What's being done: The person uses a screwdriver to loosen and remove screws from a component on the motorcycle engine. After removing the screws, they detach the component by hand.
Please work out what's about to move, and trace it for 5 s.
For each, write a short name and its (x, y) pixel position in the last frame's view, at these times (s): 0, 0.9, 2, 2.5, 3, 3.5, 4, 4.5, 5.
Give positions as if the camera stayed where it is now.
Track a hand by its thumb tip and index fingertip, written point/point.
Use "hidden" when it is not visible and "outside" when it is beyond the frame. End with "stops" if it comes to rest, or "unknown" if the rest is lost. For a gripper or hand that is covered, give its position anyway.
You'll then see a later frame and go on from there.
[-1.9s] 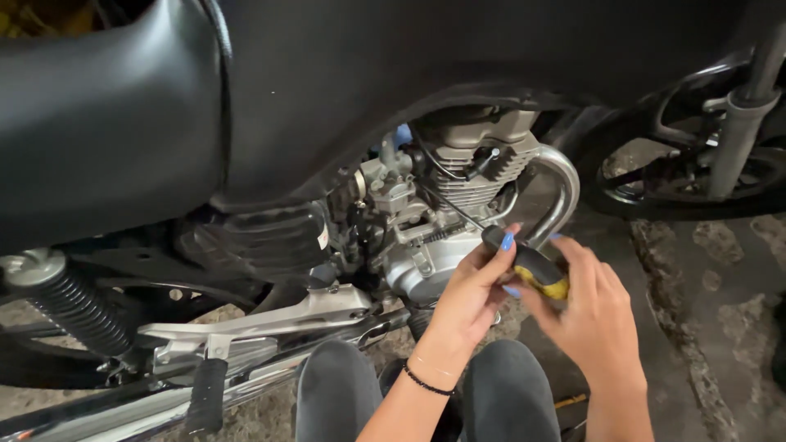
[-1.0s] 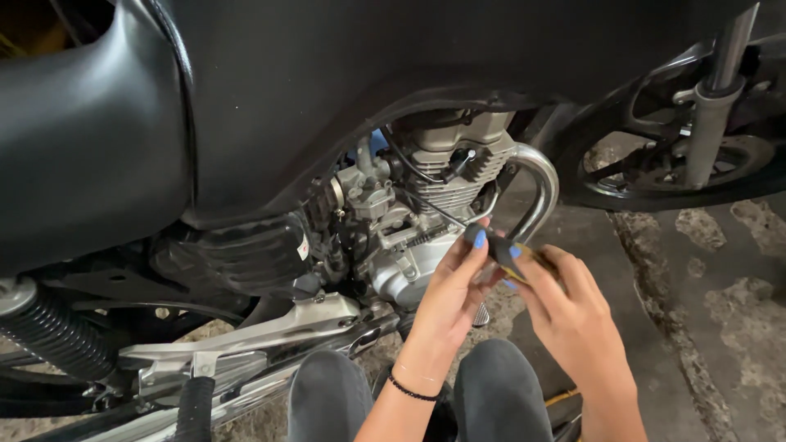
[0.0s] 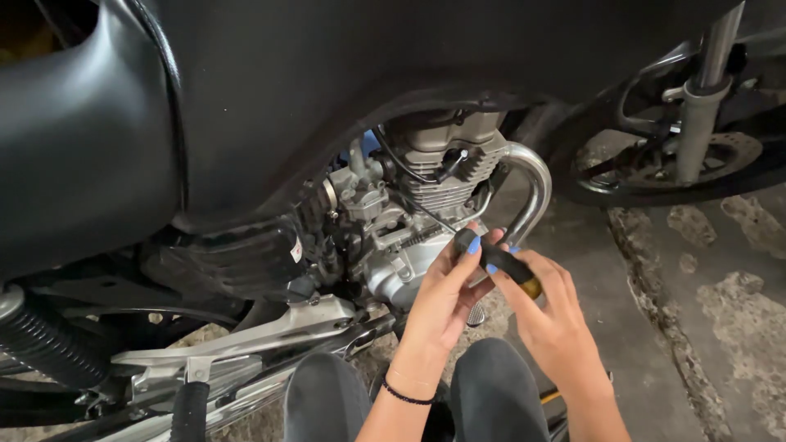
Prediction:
black and yellow screwdriver: (469, 242) (631, 307) (470, 339) stops
gray metal carburetor: (361, 194) (361, 194) (361, 194) (351, 195) (349, 195) stops
left hand: (476, 247)/(479, 225) (520, 322)/(511, 273) (365, 250)/(342, 231) (364, 236)/(342, 209) (365, 222)/(343, 212) (347, 226)/(328, 204) (309, 188)/(324, 189) (320, 182)/(327, 179) (366, 243)/(349, 223)
right hand: (524, 286)/(495, 268) (662, 362)/(668, 356) (397, 245)/(396, 212) (343, 218)/(333, 173) (343, 218)/(330, 157) (344, 219)/(338, 172) (322, 206)/(332, 166) (328, 215)/(330, 162) (348, 165)/(366, 136)

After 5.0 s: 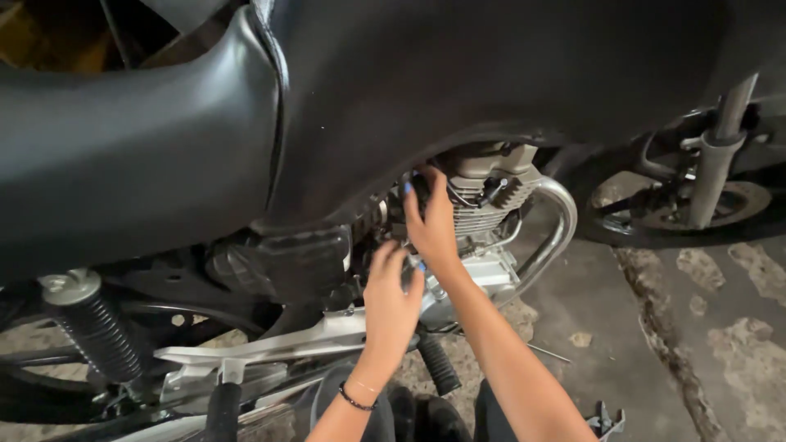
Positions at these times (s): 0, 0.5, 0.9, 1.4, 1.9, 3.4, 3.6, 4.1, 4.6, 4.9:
gray metal carburetor: (398, 214) (401, 227) (403, 238) (403, 240) (404, 238) (393, 212) stops
left hand: (419, 261)/(401, 243) (387, 231)/(390, 204) (403, 226)/(410, 198) (393, 229)/(395, 197) (403, 220)/(397, 198) (410, 251)/(375, 230) (414, 229)/(389, 217) (409, 229)/(397, 228) (417, 233)/(403, 229) (412, 230)/(406, 240)
right hand: (407, 190)/(424, 165) (389, 176)/(406, 166) (390, 179)/(403, 187) (395, 182)/(406, 183) (395, 179)/(408, 184) (396, 168)/(413, 187) (395, 169)/(412, 182) (393, 164)/(403, 181) (394, 170)/(404, 180) (403, 169)/(413, 183)

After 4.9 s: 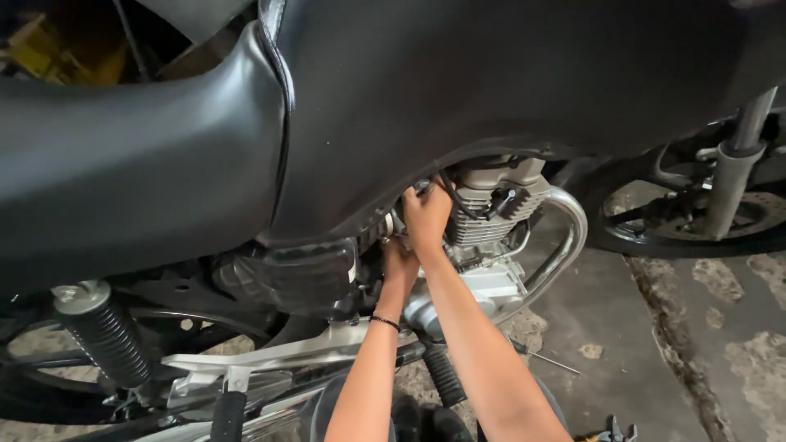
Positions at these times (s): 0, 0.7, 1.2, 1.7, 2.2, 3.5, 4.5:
gray metal carburetor: (399, 221) (398, 222) (406, 227) (415, 227) (415, 227) (415, 227) (403, 218)
left hand: (419, 240)/(414, 251) (421, 241)/(410, 245) (425, 245)/(396, 229) (387, 337)/(388, 310) (389, 249)/(406, 229) (377, 259)/(397, 232) (377, 281)/(389, 254)
right hand: (410, 181)/(420, 195) (408, 185)/(414, 198) (410, 209)/(422, 191) (388, 280)/(395, 259) (373, 269)/(378, 253) (356, 296)/(389, 267) (398, 226)/(401, 198)

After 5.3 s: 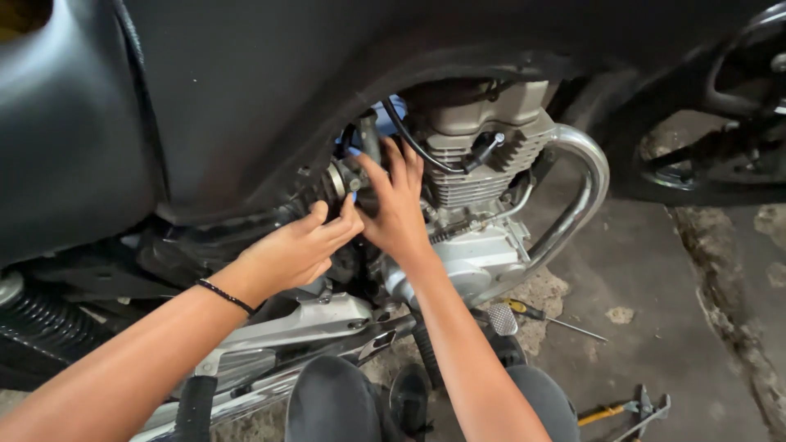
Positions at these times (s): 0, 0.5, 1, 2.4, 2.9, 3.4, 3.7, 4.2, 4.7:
gray metal carburetor: (364, 176) (359, 168) (358, 172) (394, 185) stops
left hand: (329, 254)/(355, 219) (328, 260)/(353, 223) (328, 256)/(355, 219) (397, 192)/(390, 150) (395, 194)/(388, 150) (393, 195)/(386, 150) (392, 195)/(385, 151) (392, 192)/(385, 151) (390, 188)/(383, 147)
right hand: (354, 202)/(358, 152) (346, 145)/(369, 137) (351, 144)/(370, 150) (363, 209)/(385, 190) (410, 189)/(401, 184) (409, 190)/(408, 187) (405, 195)/(407, 185) (420, 180)/(412, 182) (399, 180)/(396, 184)

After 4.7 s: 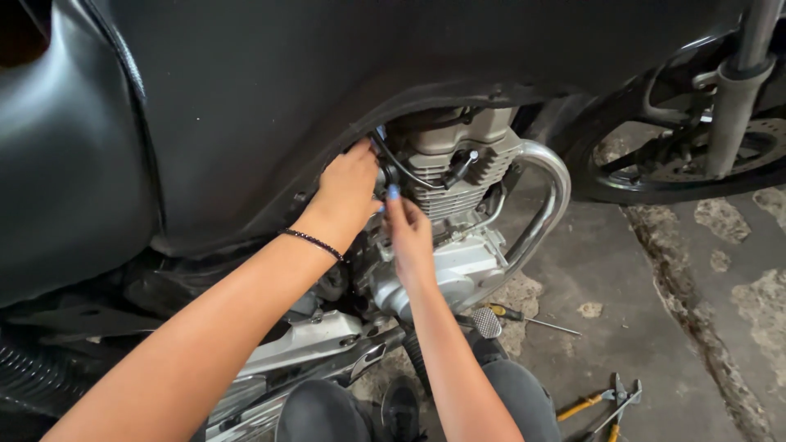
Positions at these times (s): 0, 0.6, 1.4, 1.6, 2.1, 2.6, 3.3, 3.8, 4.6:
gray metal carburetor: (377, 196) (381, 196) (382, 193) (380, 194) (381, 198) (384, 190) (380, 202) (371, 212) (376, 209)
left hand: (380, 201)/(371, 163) (383, 205)/(371, 166) (395, 202)/(370, 167) (392, 202)/(370, 165) (389, 203)/(374, 168) (391, 204)/(373, 169) (379, 161)/(374, 172) (372, 157)/(372, 173) (379, 152)/(376, 158)
right hand: (389, 193)/(384, 198) (375, 207)/(367, 203) (346, 228)/(370, 216) (344, 228)/(368, 212) (344, 230)/(369, 215) (387, 218)/(389, 192) (391, 191)/(387, 204) (383, 187)/(385, 203) (387, 185)/(385, 214)

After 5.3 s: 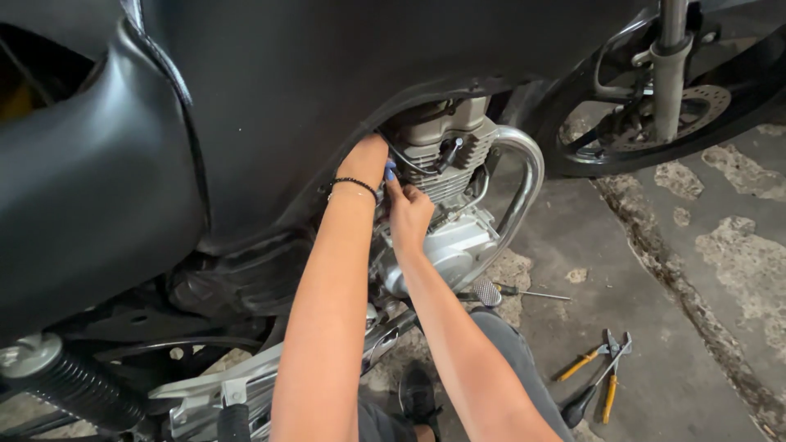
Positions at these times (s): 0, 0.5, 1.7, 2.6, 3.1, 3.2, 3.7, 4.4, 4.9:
gray metal carburetor: (382, 203) (380, 205) (384, 188) (381, 185) (371, 188) (370, 186) (372, 181) (370, 182) (367, 188)
left hand: (389, 178)/(374, 164) (384, 186)/(366, 165) (376, 194)/(370, 158) (387, 194)/(373, 160) (395, 250)/(386, 230) (390, 256)/(384, 237) (377, 266)/(368, 245) (379, 194)/(351, 202) (381, 208)/(368, 203)
right hand: (388, 178)/(388, 207) (348, 231)/(379, 195) (367, 200)/(385, 190) (363, 215)/(376, 195) (364, 201)/(364, 195) (364, 199)/(364, 193) (370, 199)/(369, 198) (365, 204)/(375, 200) (361, 155)/(372, 150)

